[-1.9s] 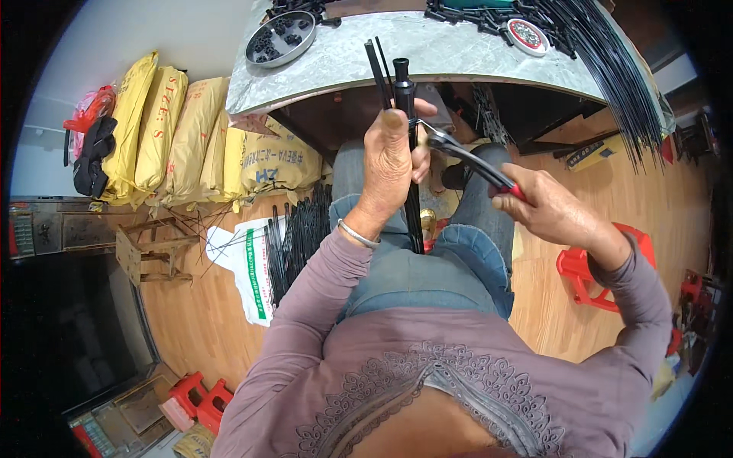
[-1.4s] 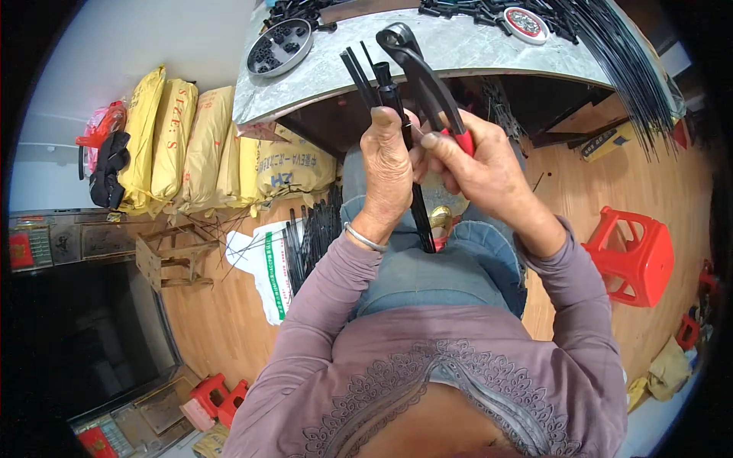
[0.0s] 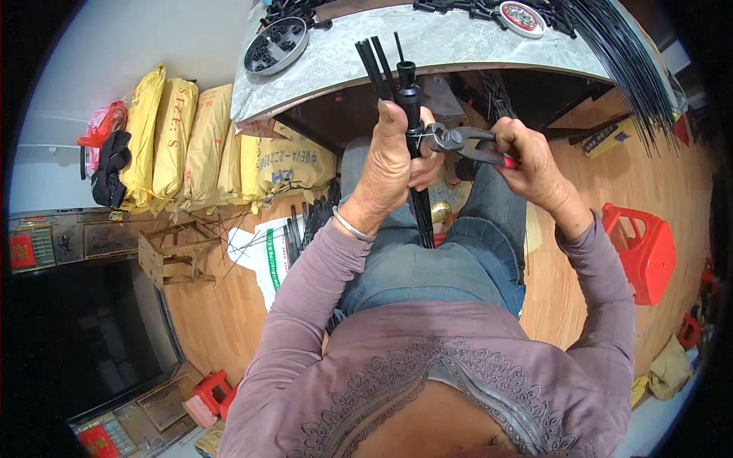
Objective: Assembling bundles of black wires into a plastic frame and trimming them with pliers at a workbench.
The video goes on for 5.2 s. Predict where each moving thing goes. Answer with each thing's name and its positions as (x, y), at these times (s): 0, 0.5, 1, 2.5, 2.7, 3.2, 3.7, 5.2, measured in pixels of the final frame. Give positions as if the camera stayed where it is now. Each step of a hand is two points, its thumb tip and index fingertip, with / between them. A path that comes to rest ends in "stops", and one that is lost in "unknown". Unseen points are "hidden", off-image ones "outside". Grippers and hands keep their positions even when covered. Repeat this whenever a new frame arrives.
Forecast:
red-handled pincer pliers: (481, 145) (474, 124) (463, 152) (484, 160) (481, 179) (474, 183) (470, 177) (476, 174)
bundle of black wire ribs with plastic sleeve: (412, 160) (401, 160) (404, 157) (407, 152) (403, 152) (395, 157) (392, 160) (403, 157)
left hand: (376, 102)/(429, 148) (387, 97)/(411, 122) (407, 89)/(414, 120) (394, 98)/(431, 125) (399, 104)/(428, 122) (391, 107)/(424, 125) (373, 111)/(419, 125) (387, 94)/(443, 133)
right hand: (501, 156)/(508, 146) (521, 147)/(508, 116) (489, 184)/(491, 168) (513, 205)/(505, 183) (503, 208)/(499, 205) (499, 209)/(495, 209) (494, 196)/(492, 217) (483, 202)/(468, 215)

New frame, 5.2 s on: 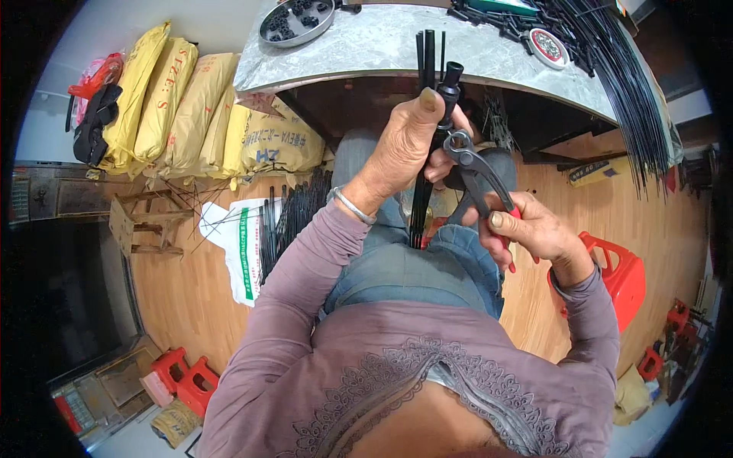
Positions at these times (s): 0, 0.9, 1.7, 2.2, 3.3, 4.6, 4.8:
red-handled pincer pliers: (488, 187) (545, 36) (534, 57) (455, 89) (443, 95) (457, 108) (458, 109)
bundle of black wire ribs with plastic sleeve: (426, 158) (436, 137) (426, 133) (398, 146) (392, 149) (394, 155) (392, 156)
left hand: (429, 92)/(465, 141) (437, 67)/(459, 101) (420, 64)/(447, 89) (389, 84)/(418, 95) (382, 89)/(415, 99) (389, 94)/(419, 105) (387, 93)/(419, 105)
right hand: (493, 216)/(471, 224) (550, 48)/(554, 42) (514, 61)/(516, 87) (429, 100)/(420, 114) (415, 115)/(408, 118) (421, 115)/(417, 121) (423, 113)/(415, 121)

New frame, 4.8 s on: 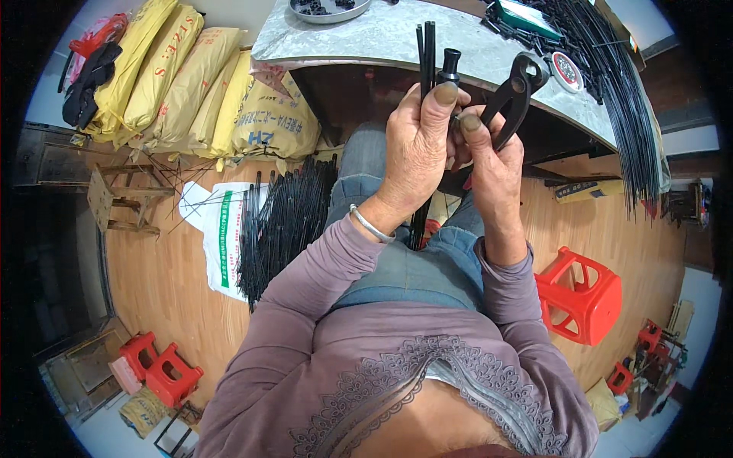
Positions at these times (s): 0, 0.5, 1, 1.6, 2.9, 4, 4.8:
red-handled pincer pliers: (502, 117) (507, 122) (491, 126) (518, 120) (508, 119) (516, 184) (516, 170)
bundle of black wire ribs with plastic sleeve: (432, 151) (432, 152) (435, 153) (438, 154) (433, 151) (447, 147) (447, 142)
left hand: (448, 88)/(462, 106) (451, 90)/(462, 108) (456, 95)/(463, 117) (459, 88)/(470, 116) (451, 88)/(463, 109) (464, 80)/(480, 127) (456, 72)/(478, 122)
right hand: (470, 114)/(456, 121) (466, 118)/(458, 122) (468, 119)/(476, 118) (474, 114)/(463, 121) (467, 113)/(457, 119) (504, 201)/(489, 191) (505, 184)/(498, 186)

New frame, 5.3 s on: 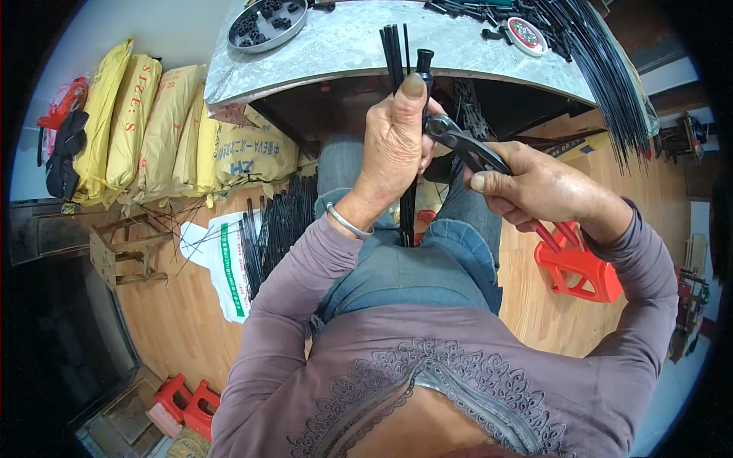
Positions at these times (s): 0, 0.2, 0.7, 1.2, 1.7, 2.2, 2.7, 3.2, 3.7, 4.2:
red-handled pincer pliers: (487, 164) (476, 149) (458, 52) (464, 42) stops
bundle of black wire ribs with plastic sleeve: (409, 151) (405, 148) (404, 114) (357, 89) (437, 163) (531, 159) (515, 132) (450, 159) (451, 179) (452, 174)
left hand: (409, 80)/(439, 125) (402, 74)/(433, 115) (387, 26)/(396, 56) (165, 36)/(216, 42) (306, 113)/(346, 127) (394, 139)/(427, 162) (611, 140)/(592, 96) (470, 100)/(469, 95) (463, 143)/(458, 123) (459, 126)/(449, 113)
right hand: (469, 180)/(477, 187) (465, 169)/(476, 166) (429, 60)/(457, 46) (442, 157)/(442, 153) (515, 198)/(497, 218) (540, 143)/(526, 147) (501, 119)/(508, 108) (447, 125)/(445, 119) (456, 143)/(452, 133) (456, 135)/(451, 130)

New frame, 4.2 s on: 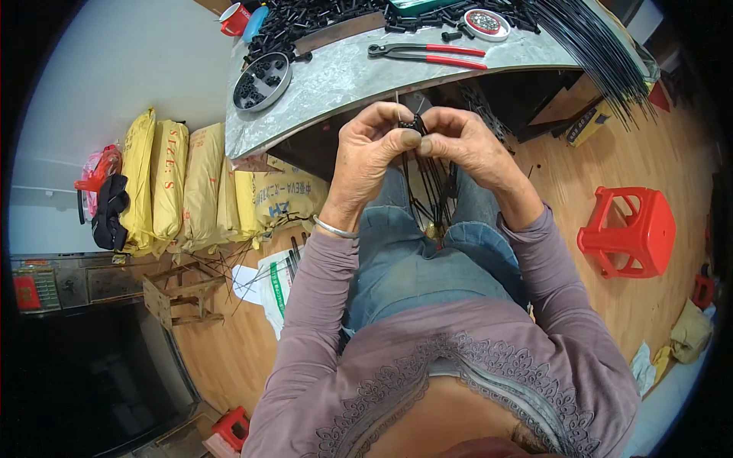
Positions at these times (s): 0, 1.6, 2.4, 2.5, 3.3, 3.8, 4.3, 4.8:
bundle of black wire ribs with plastic sleeve: (426, 177) (419, 177) (402, 154) (394, 154) (389, 151) (405, 158) (408, 159) (411, 159)
small black plastic notched cap: hidden hidden hidden hidden (359, 96) (375, 95) (380, 93) (383, 93)
left hand: (417, 134)/(408, 125) (405, 114)/(404, 115) (308, 72)/(310, 70) (280, 67)/(275, 70) (348, 88)/(367, 85) (358, 90)/(374, 88) (364, 82)/(374, 82) (372, 83)/(378, 81)
right hand: (418, 142)/(419, 138) (421, 135)/(426, 140) (401, 130)/(403, 128) (393, 128)/(396, 127) (373, 119)/(380, 125) (380, 123)/(387, 129) (383, 129)/(384, 128) (385, 124)/(390, 128)

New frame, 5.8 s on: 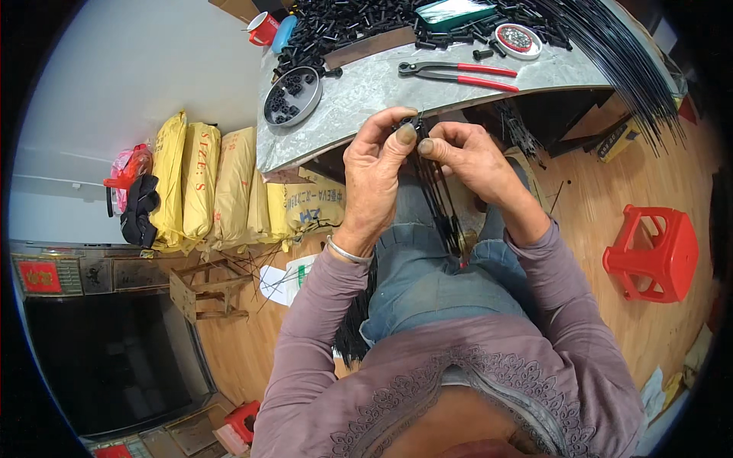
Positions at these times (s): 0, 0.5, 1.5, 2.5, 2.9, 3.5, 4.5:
red-handled pincer pliers: (458, 73) (458, 73) (458, 73) (458, 73) (458, 73) (451, 68) (441, 146)
bundle of black wire ribs with plastic sleeve: (435, 192) (438, 194) (424, 197) (408, 202) (397, 212) (389, 224) (385, 229)
small black plastic notched cap: (408, 123) (421, 125) (389, 129) (353, 141) (353, 155) (353, 181) hidden
left hand: (412, 133)/(410, 114) (410, 129)/(434, 115) (398, 136)/(399, 128) (362, 140)/(385, 143) (347, 154)/(378, 156) (314, 172)/(372, 178) (328, 158)/(387, 163)
right hand: (420, 146)/(427, 156) (422, 159)/(438, 160) (415, 159)/(421, 164) (419, 154)/(421, 153) (385, 147)/(388, 143) (458, 78)/(468, 69) (489, 151)/(459, 137)

